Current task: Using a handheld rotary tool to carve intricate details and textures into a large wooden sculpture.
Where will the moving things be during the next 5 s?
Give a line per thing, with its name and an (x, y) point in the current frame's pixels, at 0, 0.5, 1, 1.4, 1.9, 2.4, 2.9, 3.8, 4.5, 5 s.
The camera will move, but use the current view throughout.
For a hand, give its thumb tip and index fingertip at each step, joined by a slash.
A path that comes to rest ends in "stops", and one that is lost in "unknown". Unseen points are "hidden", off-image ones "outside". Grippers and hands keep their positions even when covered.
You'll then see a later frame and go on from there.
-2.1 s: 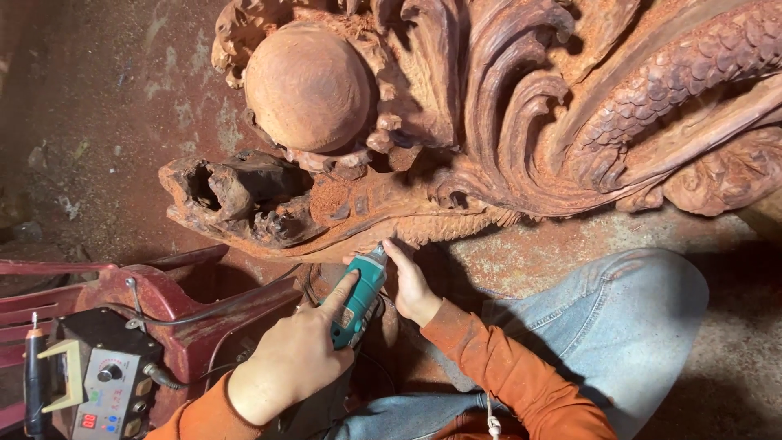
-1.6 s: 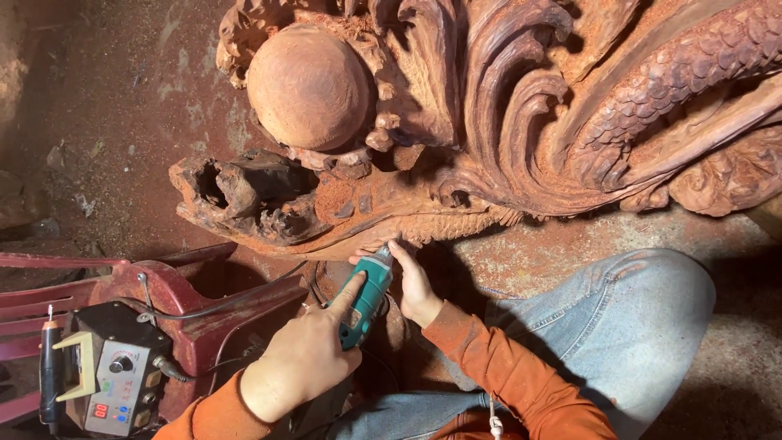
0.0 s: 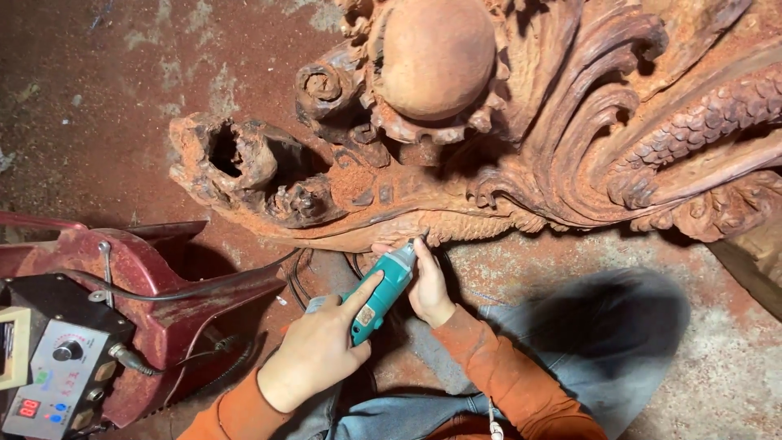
teal rotary tool: (382, 295) (373, 298) (371, 298) (378, 293) (383, 302) (386, 291) (386, 296) (392, 284) (400, 292) (391, 286)
left hand: (360, 345)/(376, 271) (355, 351)/(370, 274) (347, 346)/(366, 277) (359, 343)/(371, 274) (374, 352)/(370, 284) (379, 342)/(374, 275) (387, 347)/(372, 281) (381, 334)/(383, 267) (397, 347)/(385, 274) (369, 336)/(383, 267)
right hand: (421, 239)/(382, 243) (413, 243)/(396, 242) (414, 248)/(399, 263) (420, 244)/(403, 257) (411, 242)/(387, 256) (419, 235)/(400, 248) (403, 235)/(389, 252) (427, 227)/(399, 241) (425, 226)/(397, 245) (435, 234)/(411, 246)

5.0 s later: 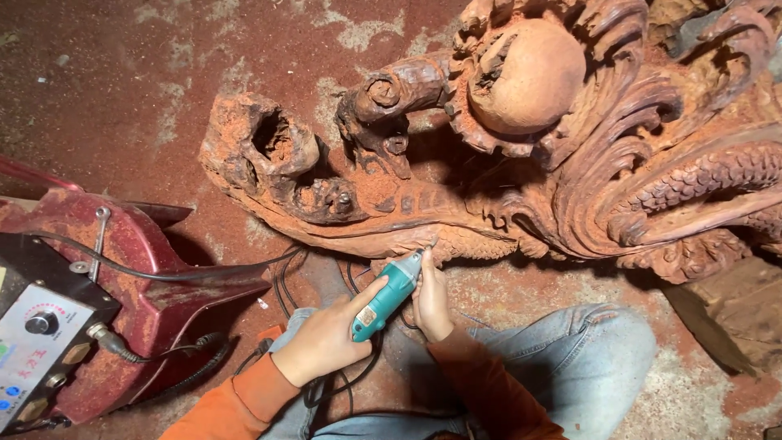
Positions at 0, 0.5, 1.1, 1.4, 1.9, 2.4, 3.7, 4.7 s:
teal rotary tool: (386, 297) (386, 307) (383, 301) (383, 304) (372, 299) (370, 297) (386, 308) (387, 316)
left hand: (364, 343)/(384, 277) (365, 358)/(385, 285) (363, 348)/(387, 280) (363, 352)/(388, 280) (342, 344)/(374, 281) (339, 338)/(373, 277) (376, 357)/(386, 285) (382, 368)/(387, 290)
right hand: (431, 254)/(406, 263) (419, 256)/(401, 268) (423, 257)/(403, 270) (419, 259)/(401, 264) (416, 262)/(401, 282) (418, 260)/(402, 280) (420, 255)/(398, 263) (413, 259)/(382, 270)

